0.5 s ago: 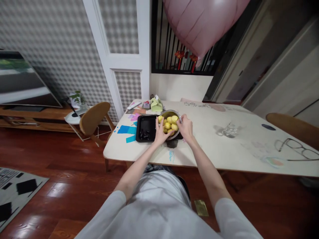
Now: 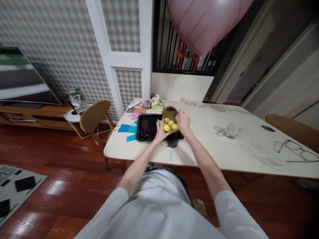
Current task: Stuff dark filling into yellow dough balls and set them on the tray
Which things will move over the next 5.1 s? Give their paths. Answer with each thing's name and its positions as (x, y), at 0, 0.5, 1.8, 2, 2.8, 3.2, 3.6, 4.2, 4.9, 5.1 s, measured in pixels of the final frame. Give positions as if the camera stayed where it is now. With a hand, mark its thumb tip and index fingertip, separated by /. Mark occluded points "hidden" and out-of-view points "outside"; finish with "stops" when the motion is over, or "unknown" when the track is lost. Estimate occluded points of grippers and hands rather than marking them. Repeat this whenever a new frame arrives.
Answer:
stainless steel bowl: (170, 120) (181, 114) (161, 154) stops
yellow dough ball: hidden hidden (165, 135) (165, 135) (168, 133) (164, 151) stops
left hand: (175, 133)/(164, 119) (172, 137)/(166, 121) (156, 147)/(159, 142) (157, 150)/(160, 144) (158, 151)/(160, 145) (160, 152)/(162, 146) (161, 156)/(165, 149) (161, 157)/(164, 148) stops
right hand: (179, 115)/(179, 113) (190, 112)/(190, 111) (171, 137)/(166, 134) (169, 137)/(161, 133) (171, 137)/(165, 132) (165, 154)/(163, 149) (167, 151)/(164, 149) (173, 149)/(166, 146) stops

